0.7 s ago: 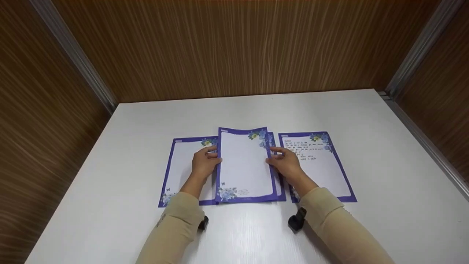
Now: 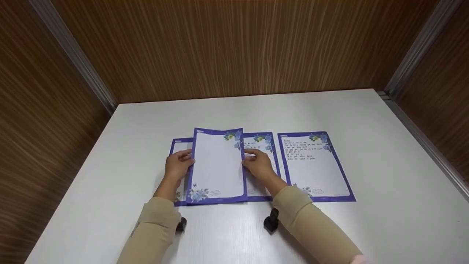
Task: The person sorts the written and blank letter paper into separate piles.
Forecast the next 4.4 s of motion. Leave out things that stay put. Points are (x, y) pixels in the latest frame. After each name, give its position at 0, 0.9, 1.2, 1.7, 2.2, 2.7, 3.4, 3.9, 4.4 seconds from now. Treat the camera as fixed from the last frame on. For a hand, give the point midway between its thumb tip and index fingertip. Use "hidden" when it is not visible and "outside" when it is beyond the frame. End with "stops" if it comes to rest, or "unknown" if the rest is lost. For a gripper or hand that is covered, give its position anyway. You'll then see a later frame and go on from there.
blank letter paper with purple floral border: (218, 166) (196, 167) (193, 168) stops
left hand: (197, 154) (174, 157) (172, 158) (169, 159) (169, 159) (176, 155) (208, 151) (224, 151) (228, 151)
right hand: (248, 155) (227, 157) (224, 158) (222, 158) (224, 156) (233, 151) (256, 146) (273, 145) (280, 146)

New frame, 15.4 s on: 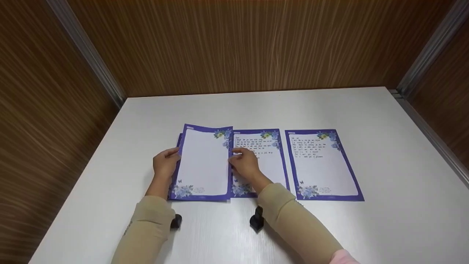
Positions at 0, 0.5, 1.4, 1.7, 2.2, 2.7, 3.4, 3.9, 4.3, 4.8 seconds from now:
left hand: (183, 151) (180, 151) (177, 153) (177, 152) (195, 150) (213, 148) (231, 148) stops
right hand: (235, 153) (232, 154) (231, 153) (231, 152) (240, 149) (255, 145) (278, 141) (289, 142) stops

